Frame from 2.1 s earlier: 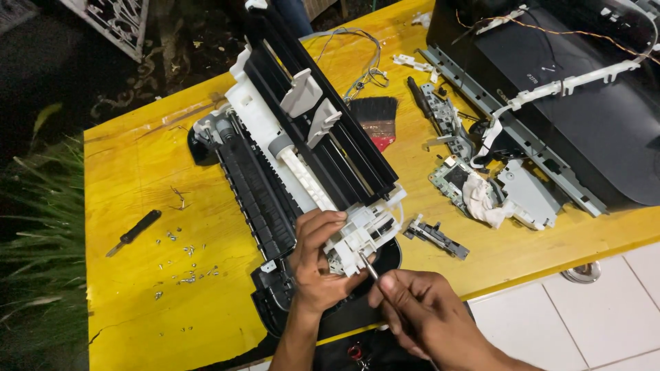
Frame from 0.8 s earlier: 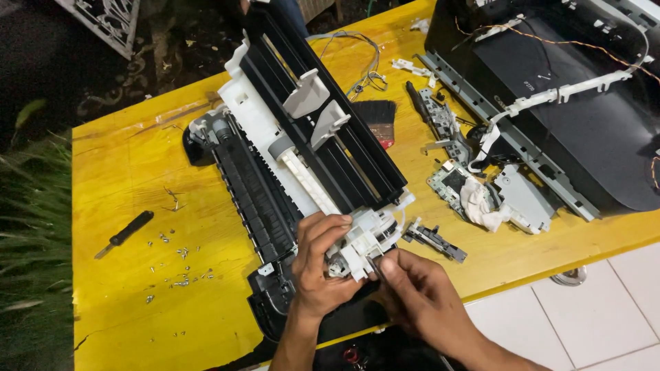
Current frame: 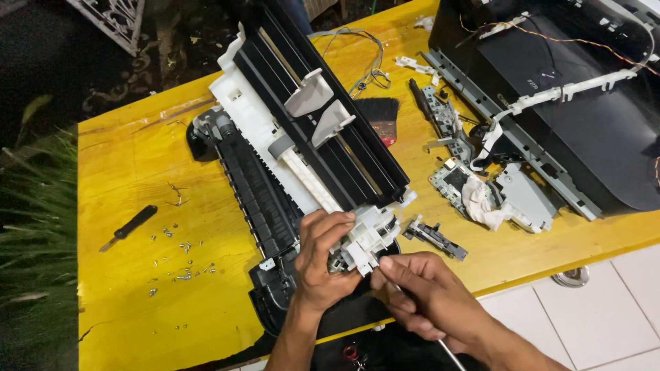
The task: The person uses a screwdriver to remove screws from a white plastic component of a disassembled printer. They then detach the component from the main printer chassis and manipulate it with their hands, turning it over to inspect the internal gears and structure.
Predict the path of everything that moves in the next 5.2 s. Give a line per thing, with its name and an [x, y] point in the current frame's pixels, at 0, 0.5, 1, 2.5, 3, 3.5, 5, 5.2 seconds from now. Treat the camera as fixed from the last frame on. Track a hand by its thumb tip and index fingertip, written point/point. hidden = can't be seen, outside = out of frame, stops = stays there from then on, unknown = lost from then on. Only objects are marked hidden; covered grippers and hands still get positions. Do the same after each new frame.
white and black printer paper feed assembly: [312, 142] [314, 142] [327, 138] [301, 124] [293, 118] [296, 120] [310, 135] [312, 141]
long screwdriver with yellow handle: [435, 335] [429, 334] [424, 340] [408, 315] [396, 286] [404, 297] [441, 281] [419, 257]
left hand: [369, 245]/[346, 226] [372, 250]/[349, 230] [376, 256]/[357, 232] [351, 234]/[321, 199] [338, 219]/[312, 189] [341, 218]/[315, 188] [349, 235]/[312, 189] [347, 234]/[305, 186]
right hand: [382, 262]/[377, 291] [386, 282]/[377, 272] [387, 273]/[404, 293] [367, 277]/[371, 265] [358, 246]/[351, 243] [354, 236]/[357, 263] [410, 203]/[396, 209] [374, 202]/[383, 184]

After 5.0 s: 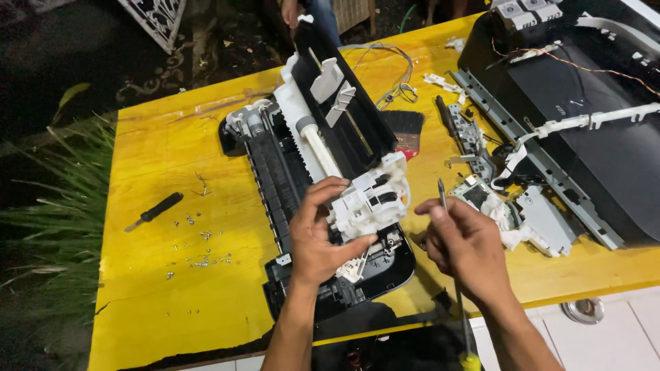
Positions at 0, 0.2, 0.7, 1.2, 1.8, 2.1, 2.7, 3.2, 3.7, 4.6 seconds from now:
white and black printer paper feed assembly: [340, 139] [340, 145] [338, 146] [344, 146] [346, 153] stops
long screwdriver with yellow handle: [458, 291] [436, 267] [424, 265] [419, 268] [436, 282] [438, 291] [308, 315] [276, 287] [346, 314] [419, 356]
small silver screw: hidden hidden hidden hidden hidden hidden hidden hidden [280, 250] [360, 288]
left hand: [372, 236]/[342, 189] [371, 235]/[334, 185] [358, 236]/[327, 182] [364, 232]/[324, 181] [372, 243]/[341, 192] [355, 253]/[319, 200] [209, 248]/[206, 235] [203, 233]/[204, 228] [274, 256]/[277, 249] [359, 279]/[362, 282]
right hand: [434, 212]/[418, 218] [398, 209]/[408, 193] [386, 210]/[390, 191] [388, 218]/[397, 193] [402, 225]/[400, 215] [437, 225]/[442, 214] [263, 268]/[260, 270] [240, 253]/[245, 248] [313, 275]/[312, 272] [375, 309]/[372, 309]

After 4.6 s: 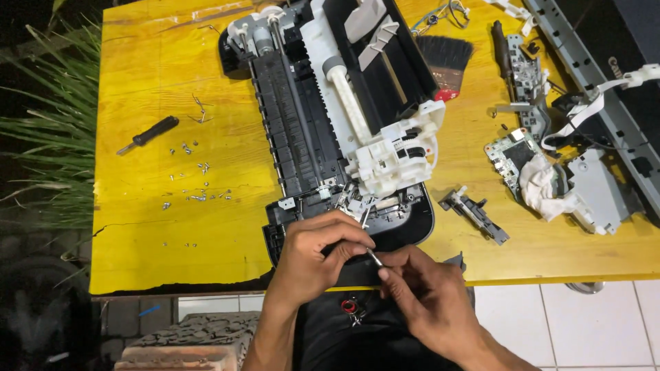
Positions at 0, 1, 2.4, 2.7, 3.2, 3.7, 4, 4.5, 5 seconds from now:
white and black printer paper feed assembly: [373, 91] [373, 91] [371, 91] [371, 86] [350, 86] [331, 81] [333, 81] [331, 91] [332, 117]
long screwdriver with yellow handle: [425, 328] [410, 345] [433, 315] [445, 308] [442, 305] [439, 301] [447, 288] [466, 278] [444, 246]
small silver screw: [369, 250] [395, 252] [406, 207] [419, 201] [413, 200] [404, 191] [413, 178] [429, 155] [437, 120]
left hand: [369, 240]/[372, 244] [393, 259]/[401, 256] [388, 185]/[371, 136] [379, 180]/[361, 130] [356, 167]/[336, 118] [329, 146]/[318, 111] [329, 139]/[320, 118] [325, 151]/[314, 120] [308, 198]/[307, 149]
right hand: [382, 273]/[379, 272] [403, 292]/[407, 293] [423, 282]/[416, 277] [437, 280]/[428, 270] [430, 277]/[432, 255] [425, 274]/[424, 253] [434, 263]/[434, 240] [451, 242]/[446, 221] [399, 219]/[420, 181]

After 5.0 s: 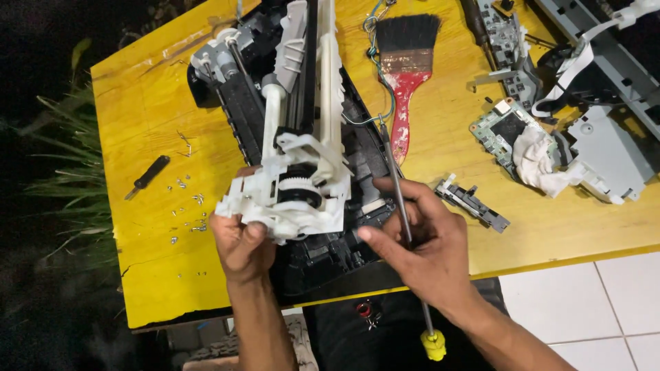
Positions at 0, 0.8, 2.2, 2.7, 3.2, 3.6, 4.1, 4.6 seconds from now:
white and black printer paper feed assembly: [294, 129] [319, 143] [319, 148] [305, 167] [301, 166] [314, 164] [309, 160] [278, 165]
long screwdriver with yellow handle: [410, 253] [401, 251] [402, 254] [378, 276] [376, 278] [399, 288] [394, 268] [427, 268]
small silver screw: [381, 120] hidden hidden hidden hidden hidden hidden [465, 198]
left hand: [260, 228]/[261, 173] [289, 263]/[293, 208] [334, 273]/[296, 215] [308, 297]/[278, 239] [303, 294]/[273, 238] [298, 301]/[282, 244] [303, 291]/[281, 238] [306, 277]/[260, 214]
right hand: [360, 231]/[377, 186] [353, 273]/[381, 206] [345, 278]/[370, 222] [324, 300]/[347, 245] [321, 301]/[347, 250] [333, 298]/[359, 256] [332, 295]/[354, 248] [402, 268]/[409, 220]

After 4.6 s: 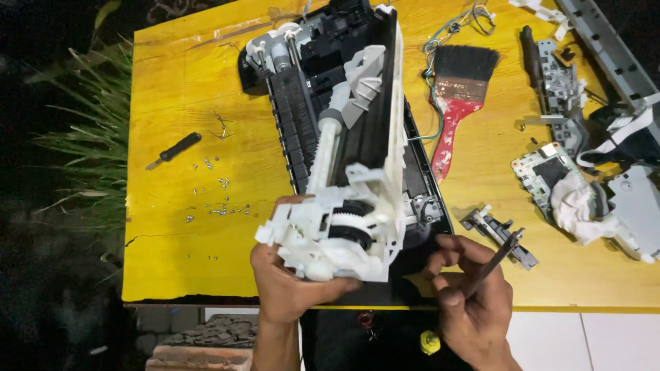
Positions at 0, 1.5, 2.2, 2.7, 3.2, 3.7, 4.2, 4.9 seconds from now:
white and black printer paper feed assembly: [345, 165] [348, 134] [356, 134] [369, 130] [421, 125] [434, 122] [424, 118] [416, 115]
long screwdriver with yellow handle: [470, 292] [461, 293] [459, 289] [490, 285] [507, 266] [515, 260] [515, 257] [516, 250]
small silver screw: [522, 231] [474, 202] [472, 200] [539, 180] [575, 128] [616, 128] hidden hidden
left hand: [357, 280]/[315, 209] [381, 234]/[338, 176] [391, 231]/[336, 157] [406, 235]/[330, 150] [456, 242]/[389, 169] [447, 248]/[401, 166] [363, 214]/[397, 162] [369, 201]/[385, 158]
right hand: [450, 287]/[452, 242] [461, 277]/[435, 246] [456, 278]/[434, 247] [474, 263]/[466, 231] [480, 227]/[503, 180] [488, 224]/[502, 177] [483, 218]/[494, 169] [464, 226]/[491, 154]

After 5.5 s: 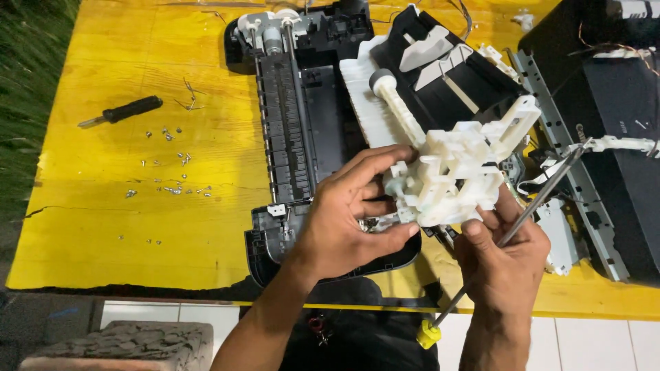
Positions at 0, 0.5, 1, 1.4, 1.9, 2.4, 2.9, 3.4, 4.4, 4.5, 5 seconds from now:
white and black printer paper feed assembly: [438, 115] [448, 121] [451, 130] [447, 131] [444, 127] [454, 127] [455, 129] [441, 125] [427, 126] [430, 127] [438, 122]
long screwdriver with yellow handle: [493, 253] [513, 325] [495, 332] [496, 328] [510, 337] [503, 333] [497, 332] [496, 327] [499, 321] [502, 321] [505, 319]
small silver screw: hidden [546, 234] [457, 237] [450, 232] [472, 241] [467, 237] [452, 235] [441, 228] hidden hidden hidden
left hand: [415, 231]/[407, 153] [439, 234]/[438, 170] [447, 234]/[450, 181] [443, 239]/[445, 184] [441, 228]/[440, 177] [449, 233]/[448, 177] [440, 224]/[451, 175] [428, 223]/[441, 173] [432, 227]/[435, 174] [435, 228]/[436, 173] [442, 225]/[445, 169]
right hand: [466, 222]/[481, 167] [507, 299]/[503, 305] [475, 297]/[459, 325] [472, 282]/[450, 314] [489, 300]/[468, 329] [490, 296]/[475, 307] [475, 292]/[461, 279] [474, 293]/[466, 287] [474, 278]/[467, 276] [475, 277]/[468, 278] [480, 273]/[469, 276]

